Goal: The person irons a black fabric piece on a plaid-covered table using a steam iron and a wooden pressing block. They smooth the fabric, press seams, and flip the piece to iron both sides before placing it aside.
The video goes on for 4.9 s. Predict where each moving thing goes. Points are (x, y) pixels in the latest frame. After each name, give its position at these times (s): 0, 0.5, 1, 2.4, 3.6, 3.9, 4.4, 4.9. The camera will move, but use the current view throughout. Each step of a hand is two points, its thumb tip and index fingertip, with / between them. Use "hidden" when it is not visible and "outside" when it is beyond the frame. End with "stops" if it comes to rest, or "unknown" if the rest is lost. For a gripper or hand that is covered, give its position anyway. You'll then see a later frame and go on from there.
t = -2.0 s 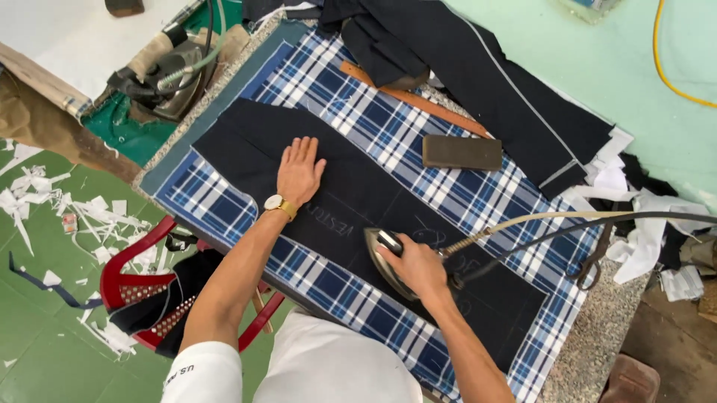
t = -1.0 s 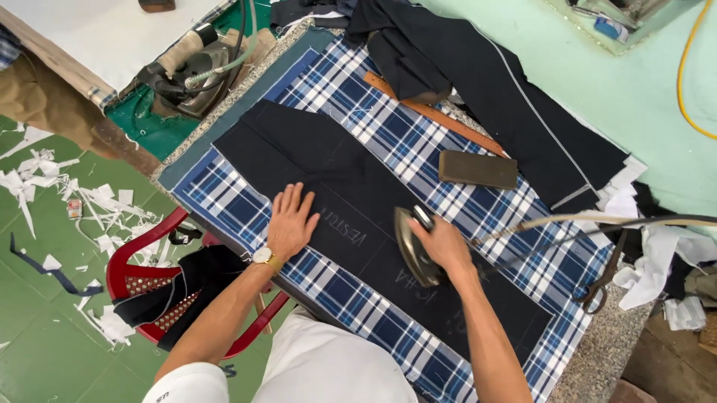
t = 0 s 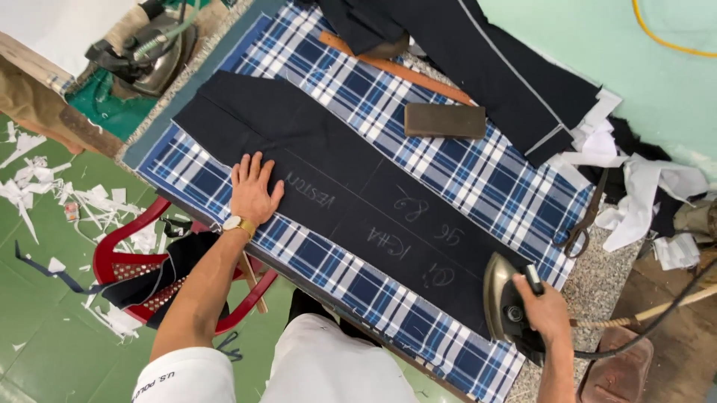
steam iron with black handle and beige hose: (513, 305) (366, 250) (291, 199) (461, 276) (311, 105) (334, 133) (445, 225) (540, 288)
left hand: (281, 181)/(273, 161) (280, 183)/(270, 163) (220, 190)/(213, 173) (268, 180)/(257, 158) stops
right hand: (516, 276)/(515, 294) (347, 236)/(365, 247) (258, 184)/(291, 182) (457, 247)/(469, 262) (284, 78)/(311, 94) (314, 106)/(332, 123) (440, 194)/(446, 216) (556, 253)/(553, 280)

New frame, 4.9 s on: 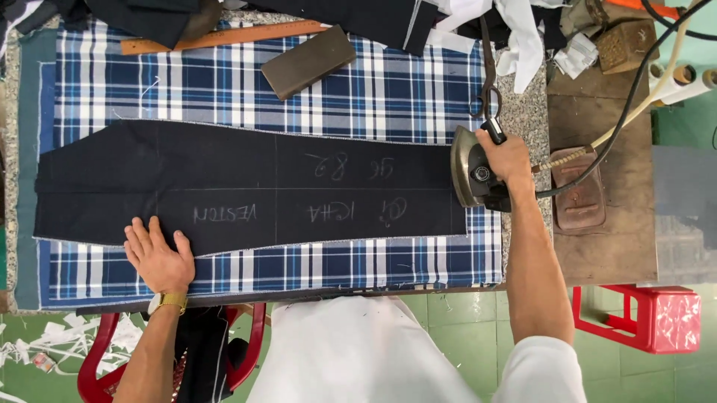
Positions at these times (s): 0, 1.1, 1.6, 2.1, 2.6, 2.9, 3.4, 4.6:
steam iron with black handle and beige hose: (482, 169) (280, 235) (419, 210) (475, 215) (368, 220) (276, 231) (200, 247) (474, 220)
left hand: (178, 232)/(154, 217) (177, 235)/(153, 219) (179, 235)/(155, 220) (178, 234)/(155, 220) (180, 236)/(154, 221) (155, 241)/(143, 226) (138, 231)/(141, 224) (179, 228)/(149, 222)
right hand: (478, 130)/(489, 155) (236, 247)/(257, 238) (410, 188)/(427, 193) (469, 187)/(488, 207) (341, 222)/(357, 215) (233, 247)/(255, 235) (157, 278)/(190, 258) (463, 195)/(481, 215)

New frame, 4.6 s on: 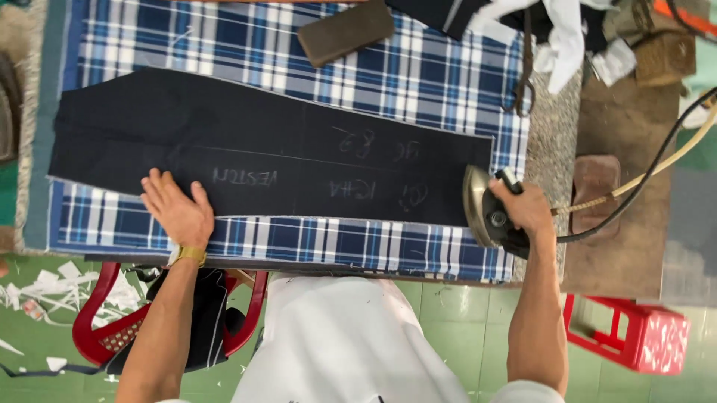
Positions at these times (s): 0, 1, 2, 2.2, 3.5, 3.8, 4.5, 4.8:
steam iron with black handle and beige hose: (495, 209) (216, 116) (451, 156) (499, 165) (277, 201) (378, 192) (482, 198) (387, 186)
left hand: (197, 182)/(167, 172) (192, 184)/(162, 175) (194, 179)/(168, 169) (194, 179)/(167, 169) (175, 183)/(162, 175) (181, 183)/(165, 173) (189, 179)/(168, 171) (187, 184)/(167, 175)
right hand: (488, 183)/(503, 205) (158, 97)/(200, 103) (444, 127)/(452, 146) (499, 129)/(505, 152) (235, 211)/(262, 209) (353, 180)/(372, 186) (473, 178)/(481, 193) (354, 181)/(373, 182)

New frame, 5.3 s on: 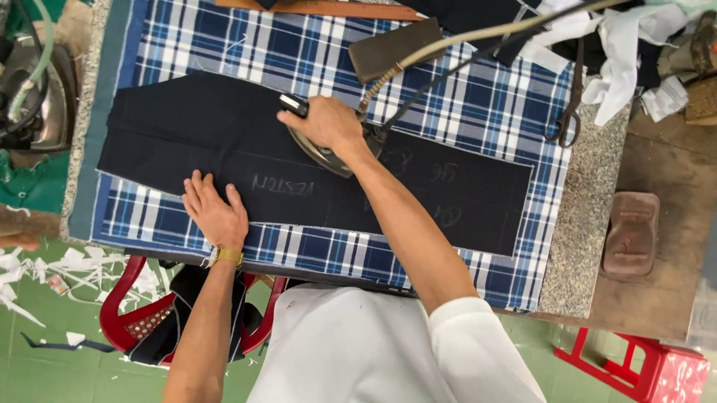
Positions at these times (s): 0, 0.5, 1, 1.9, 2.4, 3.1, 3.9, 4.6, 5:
steam iron with black handle and beige hose: (325, 140) (400, 176) (548, 204) (340, 213) (364, 218) (542, 240) (341, 205) (508, 187) (538, 210)
right hand: (281, 114)/(311, 129) (371, 150)/(389, 162) (558, 166)/(557, 189) (293, 228)/(315, 225) (326, 219)/(348, 230) (543, 209)/(549, 233) (302, 206)/(326, 207) (510, 154)/(507, 174) (545, 172)/(550, 213)

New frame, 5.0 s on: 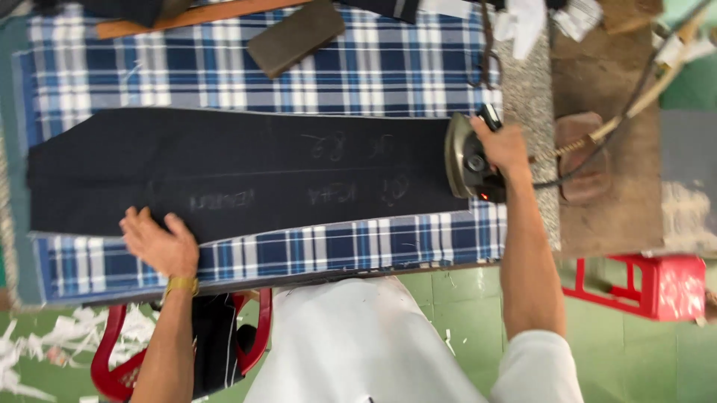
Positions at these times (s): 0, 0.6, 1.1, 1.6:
steam iron with black handle and beige hose: (475, 158) (306, 221) (201, 179) (133, 114)
right hand: (471, 119)/(486, 157) (272, 232)/(294, 222) (151, 177)/(189, 166) (76, 109)/(119, 103)

